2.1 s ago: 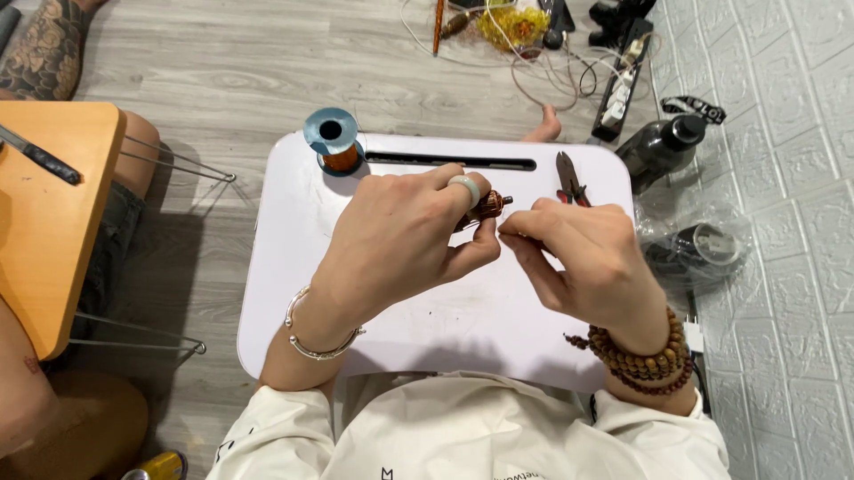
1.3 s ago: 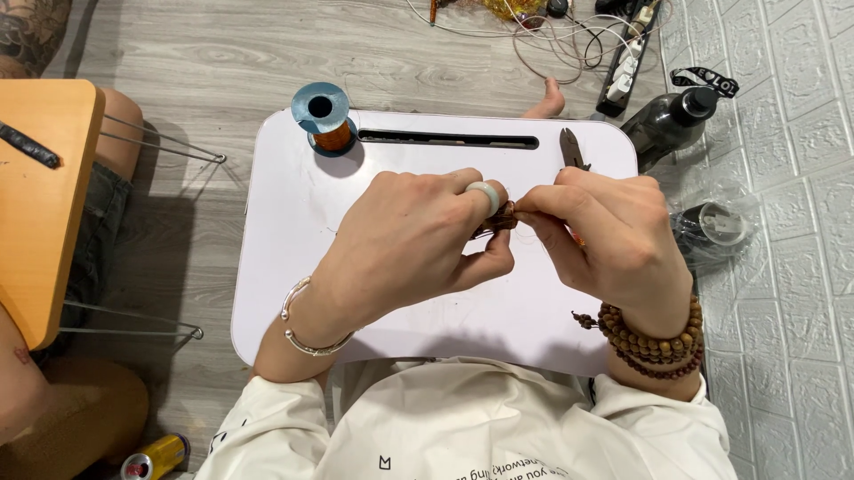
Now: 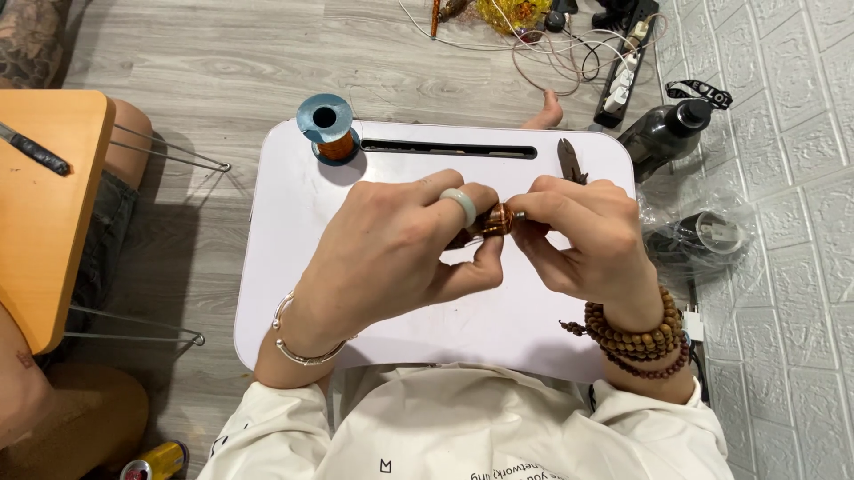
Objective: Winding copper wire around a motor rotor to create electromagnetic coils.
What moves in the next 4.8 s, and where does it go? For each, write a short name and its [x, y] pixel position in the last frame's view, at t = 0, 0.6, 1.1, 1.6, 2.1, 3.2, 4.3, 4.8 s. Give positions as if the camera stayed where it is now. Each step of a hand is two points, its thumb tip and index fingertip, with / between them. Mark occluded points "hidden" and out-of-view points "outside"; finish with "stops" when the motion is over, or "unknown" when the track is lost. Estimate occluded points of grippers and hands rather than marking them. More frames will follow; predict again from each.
copper-wound motor rotor: [478, 225] [469, 203] [486, 215] [490, 229] [491, 241] [471, 214] [484, 227] [487, 250]
left hand: [491, 236]/[482, 208] [484, 214]/[478, 178] [494, 219]/[486, 192] [503, 229]/[480, 217] [503, 238]/[478, 233] [489, 234]/[499, 192] [486, 238]/[480, 219] [492, 260]/[490, 238]
right hand: [514, 226]/[510, 218] [509, 233]/[504, 227] [523, 224]/[522, 224] [523, 215]/[527, 215] [526, 219]/[528, 215] [514, 221]/[519, 213] [523, 219]/[525, 217] [525, 225]/[528, 222]

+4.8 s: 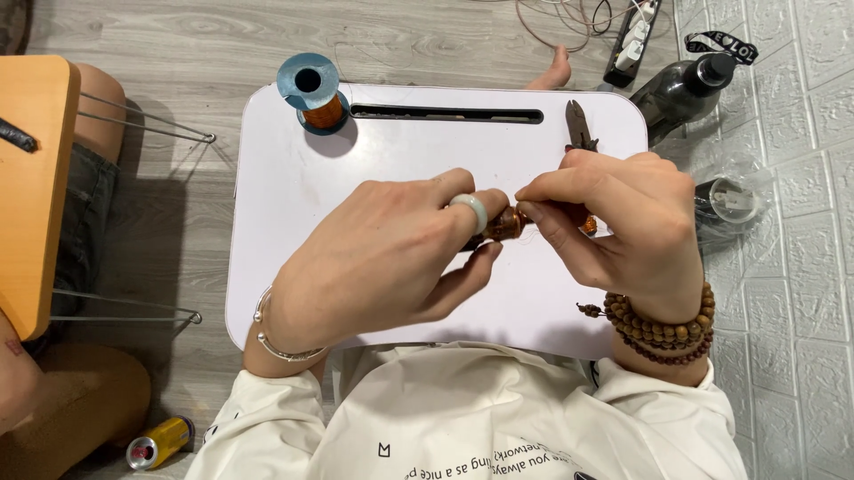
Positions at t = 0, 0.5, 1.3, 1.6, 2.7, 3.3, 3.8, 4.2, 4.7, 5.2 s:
copper-wound motor rotor: [483, 231] [479, 254] [466, 241] [463, 230] [461, 189] [480, 227] [485, 245] [488, 255] [458, 187] [461, 180]
thin copper wire strand: [518, 204] [512, 214] [505, 208] [506, 196] [503, 202] [512, 206] [521, 203] [521, 211] [499, 198] [503, 203]
left hand: [487, 242]/[486, 217] [484, 266]/[488, 242] [479, 257]/[483, 216] [478, 248]/[487, 193] [467, 209]/[466, 168] [480, 240]/[467, 219] [488, 252]/[497, 214] [490, 269]/[513, 226] [486, 206]/[474, 160] [478, 199]/[476, 152]
right hand: [524, 203]/[528, 200] [519, 218]/[524, 211] [509, 220]/[513, 207] [505, 212]/[509, 199] [515, 201]/[515, 198] [520, 204]/[521, 199] [521, 214]/[527, 206] [527, 223]/[528, 219] [509, 206]/[514, 194] [510, 203]/[514, 203]

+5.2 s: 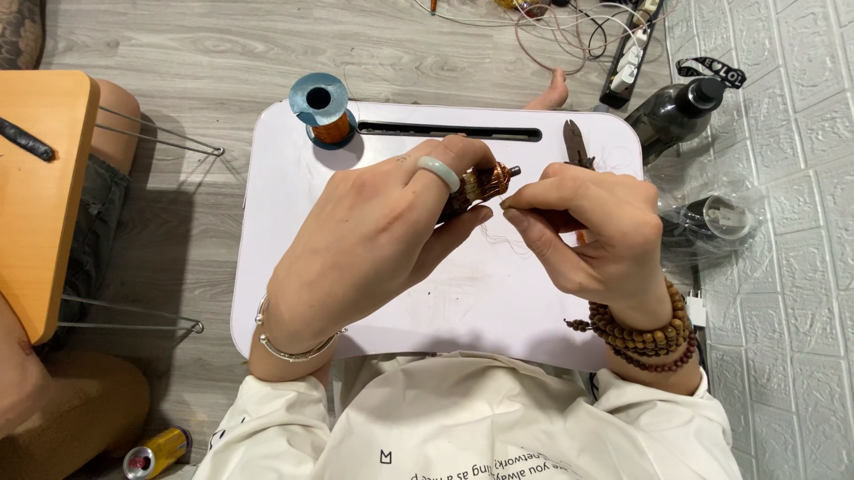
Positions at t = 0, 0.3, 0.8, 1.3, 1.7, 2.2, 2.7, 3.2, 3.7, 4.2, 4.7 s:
copper-wound motor rotor: [464, 191] [472, 203] [484, 238] [490, 260] [469, 227] [458, 185] [467, 193] [471, 221] [465, 247] [461, 233] [446, 203]
thin copper wire strand: [504, 213] [509, 211] [513, 214] [515, 209] [519, 230] [496, 201] [505, 200] [503, 206] [505, 213] [508, 220] [489, 213]
left hand: [481, 209]/[479, 165] [483, 218]/[478, 182] [488, 250]/[480, 226] [489, 271]/[510, 223] [490, 250]/[493, 200] [482, 201]/[472, 160] [480, 211]/[473, 174] [475, 239]/[465, 213] [476, 264]/[480, 221] [482, 255]/[483, 206] [475, 214]/[469, 170]
right hand: [510, 213]/[515, 213] [516, 210]/[519, 207] [520, 216]/[521, 209] [519, 231]/[523, 221] [510, 223]/[512, 212] [503, 210]/[509, 206] [515, 200]/[513, 199] [507, 199]/[510, 198] [504, 227]/[507, 213] [500, 238]/[497, 219] [495, 224]/[498, 214]

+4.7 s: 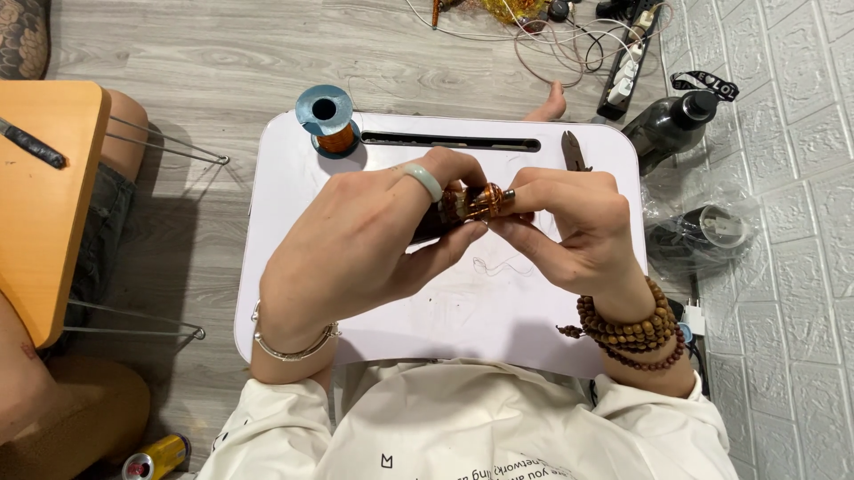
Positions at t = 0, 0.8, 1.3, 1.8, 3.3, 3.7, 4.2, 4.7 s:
copper-wound motor rotor: [448, 212] [460, 199] [470, 217] [471, 249] [447, 212] [463, 231] [452, 229] [437, 230]
thin copper wire strand: [490, 223] [496, 213] [506, 209] [502, 213] [509, 189] [534, 192] [541, 187] [529, 206]
left hand: [476, 222]/[470, 181] [471, 212]/[473, 168] [476, 227]/[471, 200] [482, 253]/[471, 230] [484, 235]/[479, 179] [498, 261]/[510, 215] [483, 267]/[500, 221] [470, 267]/[480, 221]
right hand: [495, 234]/[498, 224] [503, 218]/[504, 212] [507, 203]/[509, 201] [508, 222]/[509, 207] [502, 203]/[525, 146] [523, 200]/[571, 158] [529, 230]/[561, 163] [578, 189]/[577, 184]

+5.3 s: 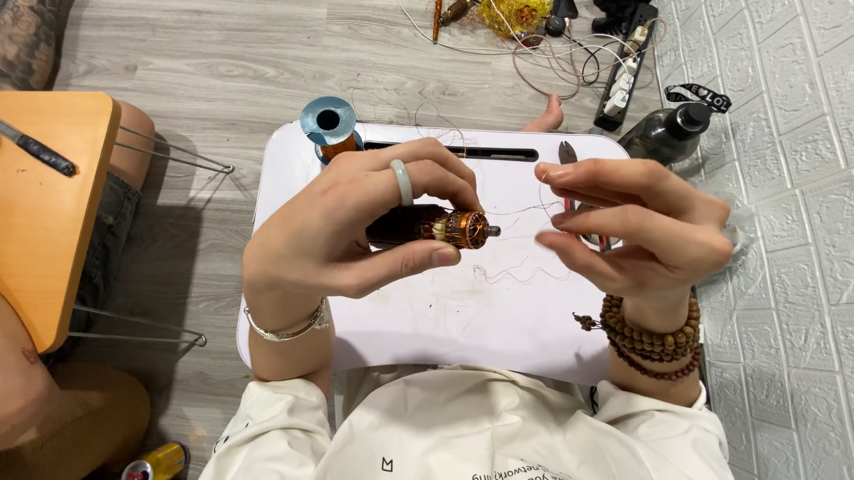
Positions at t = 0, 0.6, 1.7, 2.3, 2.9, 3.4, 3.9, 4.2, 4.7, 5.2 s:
copper-wound motor rotor: [423, 227] [416, 220] [420, 236] [419, 237] [421, 240] [422, 235] [418, 233] [420, 234] [428, 242] [425, 244]
thin copper wire strand: [539, 203] [546, 207] [529, 219] [539, 219] [534, 207] [537, 199] [533, 210] [530, 213] [526, 229] [541, 218]
right hand: [538, 238]/[565, 230] [632, 193]/[617, 195] [558, 242]/[557, 199] [597, 248]/[574, 211] [551, 226]/[575, 196] [543, 211]/[550, 212] [557, 228]/[562, 200] [573, 260]/[551, 221] [564, 244]/[560, 242] [578, 203]/[561, 229]

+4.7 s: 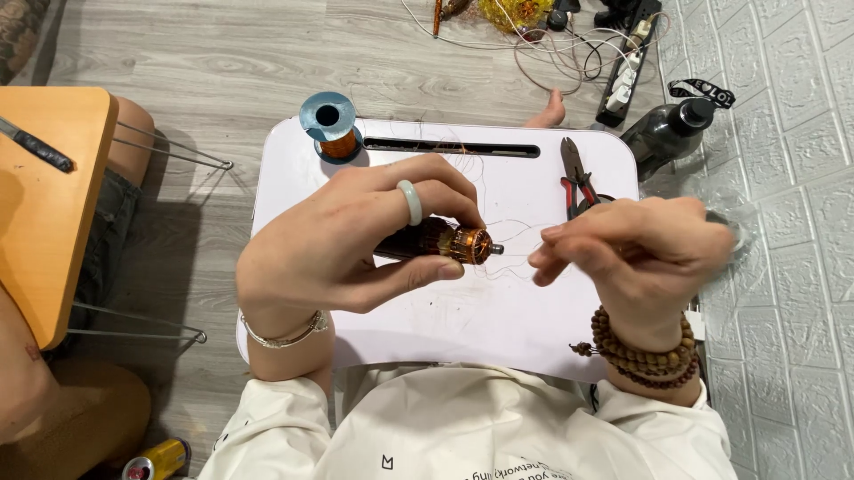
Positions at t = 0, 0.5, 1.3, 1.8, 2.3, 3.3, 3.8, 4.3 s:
copper-wound motor rotor: [430, 240] [427, 242] [416, 243] [388, 242] [374, 252] [359, 211] [358, 203] [370, 210]
thin copper wire strand: [528, 227] [543, 216] [538, 210] [529, 186] [531, 180] [529, 188] [473, 192] [466, 181]
left hand: [458, 271]/[469, 225] [458, 271]/[468, 228] [444, 282]/[461, 235] [409, 289]/[428, 238] [395, 298]/[414, 252] [388, 253]/[398, 198] [387, 241]/[397, 183] [403, 250]/[410, 189]
right hand: [567, 242]/[563, 240] [581, 201]/[564, 227] [613, 142]/[572, 184] [600, 126]/[575, 140] [632, 111]/[615, 105] [575, 148]/[571, 129] [515, 229]/[495, 137] [467, 188]/[481, 181]

